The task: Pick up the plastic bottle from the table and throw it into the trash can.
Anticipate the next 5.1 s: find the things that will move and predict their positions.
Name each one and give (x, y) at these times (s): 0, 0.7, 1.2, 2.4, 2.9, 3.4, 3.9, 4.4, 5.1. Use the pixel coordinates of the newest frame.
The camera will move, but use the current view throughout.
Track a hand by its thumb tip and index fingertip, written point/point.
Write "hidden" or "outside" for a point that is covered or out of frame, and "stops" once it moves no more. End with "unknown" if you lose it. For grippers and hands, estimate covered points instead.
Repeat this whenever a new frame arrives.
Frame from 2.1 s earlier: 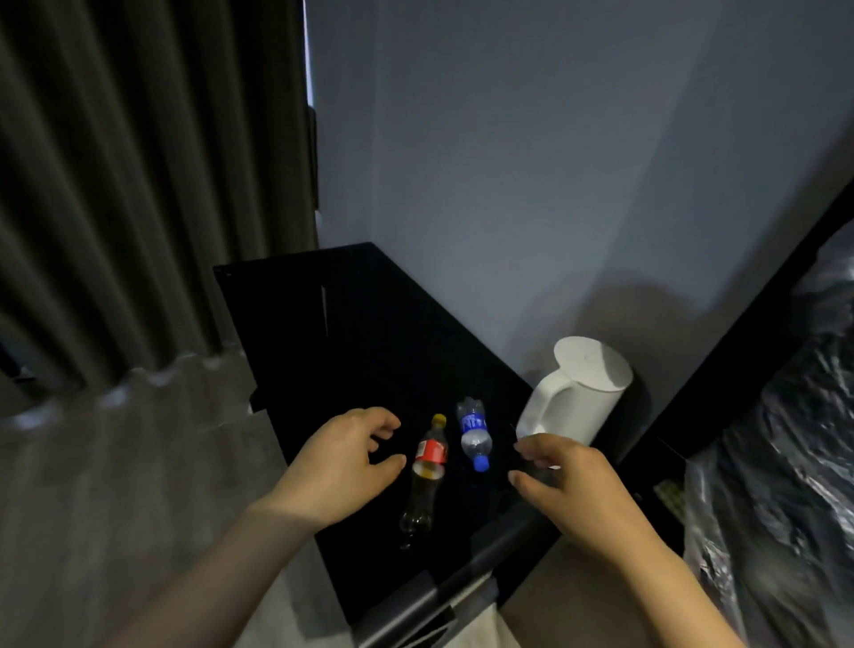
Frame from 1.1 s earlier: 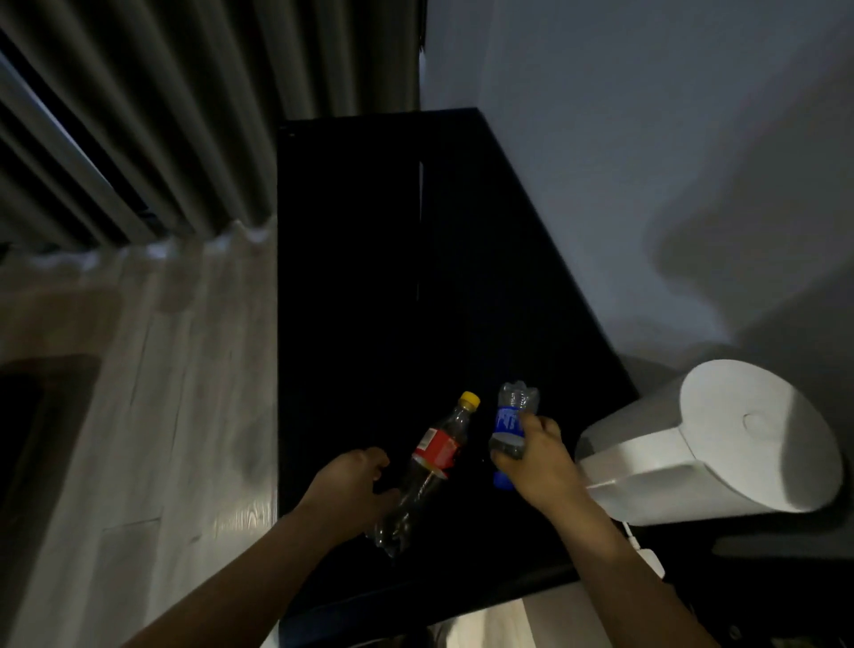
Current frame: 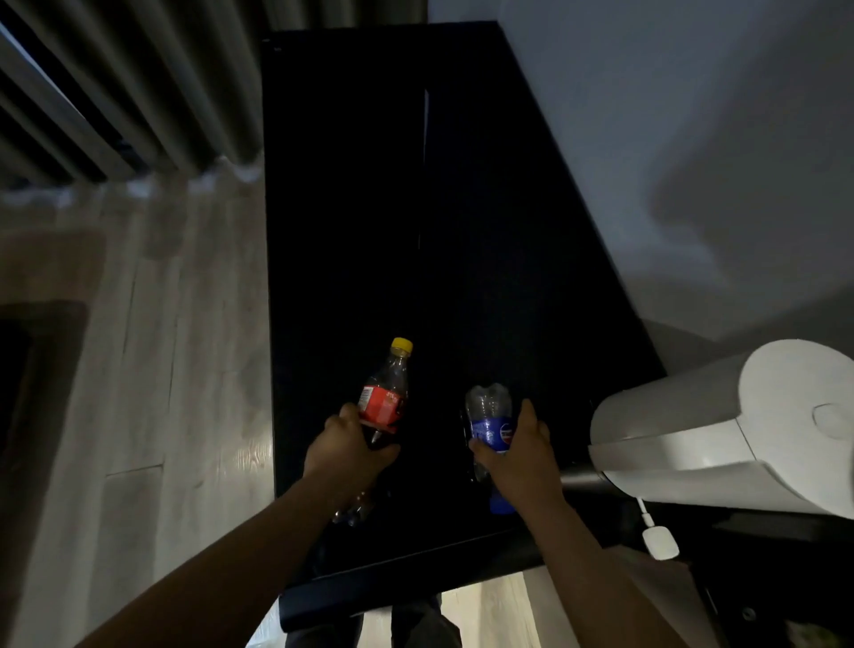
clear bottle with red label and yellow cap: (375, 428) (378, 394) (397, 210) hidden hidden hidden hidden hidden hidden
small clear bottle with blue label and cap: (492, 442) (504, 427) (566, 306) hidden hidden hidden hidden hidden hidden
left hand: (394, 447)/(362, 412) (403, 411)/(377, 382) (420, 235)/(404, 172) unknown
right hand: (468, 442)/(525, 396) (477, 422)/(506, 400) (535, 271)/(580, 257) unknown

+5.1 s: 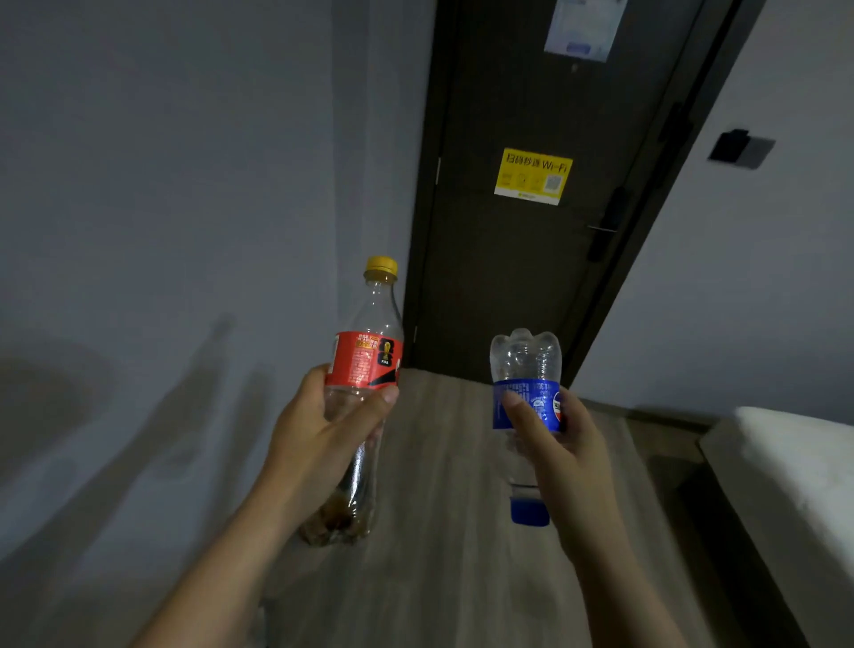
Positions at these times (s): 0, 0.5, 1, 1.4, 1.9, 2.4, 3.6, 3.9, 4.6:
clear bottle with red label and yellow cap: (359, 399) (403, 310) (323, 296) (309, 315) (322, 380) (326, 452) hidden hidden hidden
small clear bottle with blue label and cap: (526, 420) (492, 306) (397, 288) (367, 301) (371, 353) (383, 413) (354, 452) (330, 438) (352, 474)
left hand: (395, 392)/(369, 371) (425, 297)/(401, 298) (340, 284)/(323, 290) (322, 308)/(307, 310) (335, 370)/(316, 381) (339, 439)/(316, 455) (316, 480)/(311, 481) (308, 489)/(300, 491) (316, 486)/(308, 490)
right hand: (516, 407)/(527, 382) (483, 297)/(487, 288) (388, 281)/(393, 281) (357, 297)/(363, 302) (361, 351)/(368, 357) (371, 410)/(382, 414) (345, 457)/(356, 453) (322, 444)/(331, 435) (345, 475)/(355, 474)

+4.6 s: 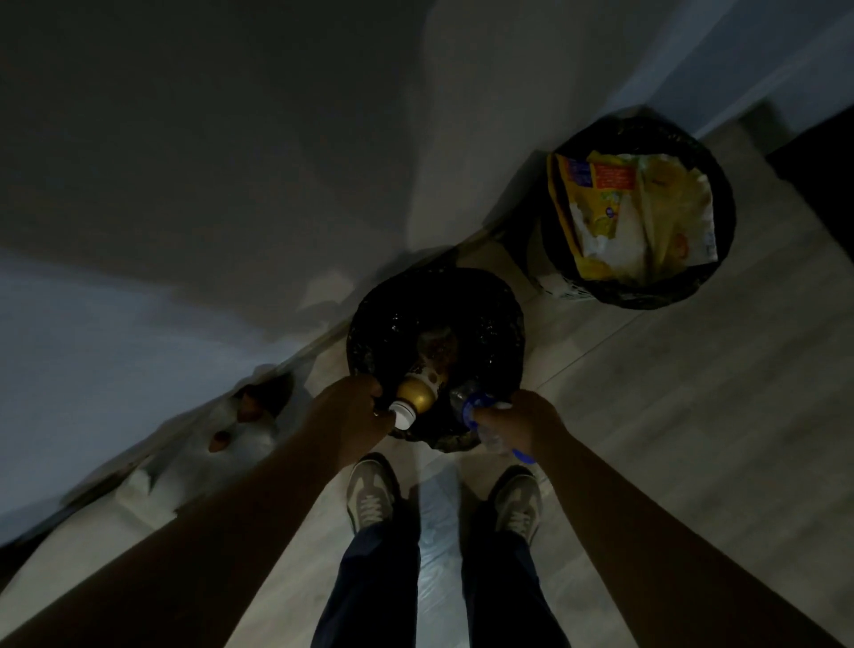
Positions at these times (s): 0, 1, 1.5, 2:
small clear bottle with blue label and cap: (487, 415) (440, 408) (457, 402) (457, 402)
left hand: (392, 406)/(382, 388) (375, 405)/(368, 385) (404, 405)/(386, 382) (448, 426)/(410, 368)
right hand: (472, 411)/(498, 403) (445, 402)/(450, 377) (491, 405)/(496, 387) (513, 409)/(515, 390)

